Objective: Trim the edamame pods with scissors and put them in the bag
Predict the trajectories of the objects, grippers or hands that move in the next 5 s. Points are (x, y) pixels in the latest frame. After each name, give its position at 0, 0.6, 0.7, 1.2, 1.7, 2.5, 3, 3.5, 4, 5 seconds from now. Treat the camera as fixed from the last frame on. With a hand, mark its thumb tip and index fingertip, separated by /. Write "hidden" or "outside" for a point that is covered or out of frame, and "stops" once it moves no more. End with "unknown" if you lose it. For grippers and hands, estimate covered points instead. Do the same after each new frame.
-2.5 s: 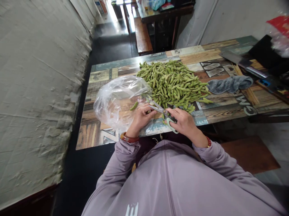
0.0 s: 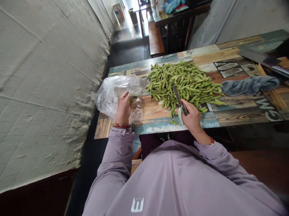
scissors with pale green handles: (180, 104) (183, 105) (184, 105) (184, 103) (183, 103) (175, 108) (171, 111) (169, 110) (169, 109) (182, 104)
clear plastic bag: (118, 98) (122, 105) stops
green edamame pod: hidden hidden hidden (173, 116) (159, 105) (155, 108) stops
left hand: (131, 95)/(130, 92) (137, 106)/(138, 104) (138, 106)/(140, 104) (173, 122)/(176, 120) (162, 108)/(160, 106) (159, 107)/(159, 109) (162, 108)/(163, 111) (163, 108)/(163, 110) (162, 108)/(161, 110) (161, 109)/(160, 108)

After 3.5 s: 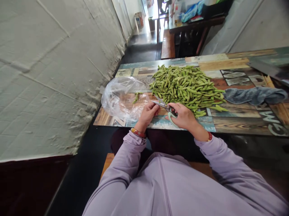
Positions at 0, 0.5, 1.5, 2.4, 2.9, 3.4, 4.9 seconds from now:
scissors with pale green handles: (168, 109) (167, 107) (180, 104) (173, 104) (167, 110) (167, 109) (170, 108)
left hand: (161, 105)/(161, 107) (160, 104)/(159, 107) (159, 105)/(159, 104) (156, 103)/(152, 103) (155, 103)/(151, 103) (162, 106)/(161, 105) (161, 106)/(159, 105)
right hand: (167, 117)/(167, 106) (166, 114)/(166, 104) (175, 107)/(178, 98) (172, 111)/(172, 103) (167, 117)/(166, 108) (168, 116)/(165, 107) (176, 114)/(171, 105)

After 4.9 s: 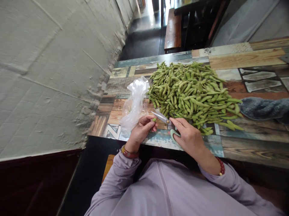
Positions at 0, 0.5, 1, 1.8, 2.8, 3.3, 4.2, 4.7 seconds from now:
scissors with pale green handles: (168, 123) (168, 123) (168, 122) (192, 105) (180, 92) (173, 95) (179, 92) (178, 94)
green edamame pod: (154, 120) (121, 105) (112, 105) stops
green edamame pod: hidden hidden hidden (173, 108) (155, 98) (165, 106) (162, 104) (161, 103)
left hand: (155, 122)/(155, 119) (121, 106)/(118, 100) (115, 106)/(112, 100) (172, 112)/(174, 107) (153, 100)/(152, 100) (165, 108)/(162, 108) (162, 103)/(162, 104) (162, 105)/(163, 105)
right hand: (174, 130)/(169, 119) (174, 129)/(170, 119) (173, 129)/(169, 119) (188, 112)/(191, 101) (172, 96)/(175, 87) (165, 101)/(169, 92) (170, 95)/(174, 88) (169, 99)/(171, 87)

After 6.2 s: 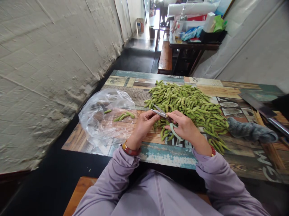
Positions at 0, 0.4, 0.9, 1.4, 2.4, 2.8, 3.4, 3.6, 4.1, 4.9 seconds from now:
scissors with pale green handles: (167, 118) (167, 118) (169, 116) (167, 117) (167, 117) (168, 117) (171, 113) (171, 113) (172, 112) (166, 118)
left hand: (161, 116)/(163, 116) (160, 115)/(160, 115) (155, 112)/(151, 111) (157, 113)/(153, 112) (157, 112)/(153, 111) (158, 112)/(154, 111) (151, 111)/(150, 109) (153, 114)/(154, 114) (153, 117)/(154, 117) (162, 116)/(162, 116)
right hand: (166, 126)/(163, 116) (167, 126)/(165, 117) (167, 124)/(167, 115) (167, 124)/(166, 116) (167, 124)/(166, 116) (168, 123)/(166, 116) (168, 120)/(170, 112) (169, 120)/(170, 112) (169, 119)/(170, 111) (165, 126)/(164, 117)

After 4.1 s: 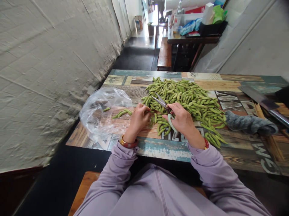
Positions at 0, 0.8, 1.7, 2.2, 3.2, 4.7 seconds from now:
scissors with pale green handles: (167, 108) (161, 114) (162, 115) (164, 111) (161, 113) (166, 113)
left hand: (149, 114)/(150, 113) (156, 112)/(157, 112) (155, 113)/(156, 113) (149, 108)/(146, 109) (156, 111)/(155, 115) (149, 111)/(149, 112)
right hand: (164, 115)/(165, 107) (161, 122)/(159, 113) (162, 122)/(160, 114) (162, 118)/(163, 110) (161, 121)/(160, 113) (163, 118)/(163, 111)

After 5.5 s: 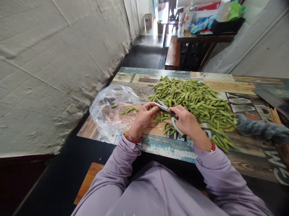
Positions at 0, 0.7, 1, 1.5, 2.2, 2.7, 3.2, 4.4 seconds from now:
scissors with pale green handles: (168, 111) (169, 112) (169, 112) (169, 114) (169, 111) (168, 111) (168, 112) (177, 108)
green edamame pod: (156, 107) (157, 109) (157, 110) (157, 109) (157, 108) (158, 110) (159, 110) (119, 108)
left hand: (160, 107)/(158, 107) (163, 110)/(162, 111) (163, 110)/(163, 111) (162, 112)/(161, 112) (160, 108)/(159, 108) (162, 109)/(162, 110) (162, 110)/(161, 111) (123, 110)/(123, 106)
right hand: (168, 119)/(168, 111) (167, 120)/(167, 112) (167, 121)/(167, 112) (169, 121)/(168, 113) (168, 119)/(168, 112) (167, 121)/(167, 112) (167, 120)/(167, 113) (173, 110)/(174, 105)

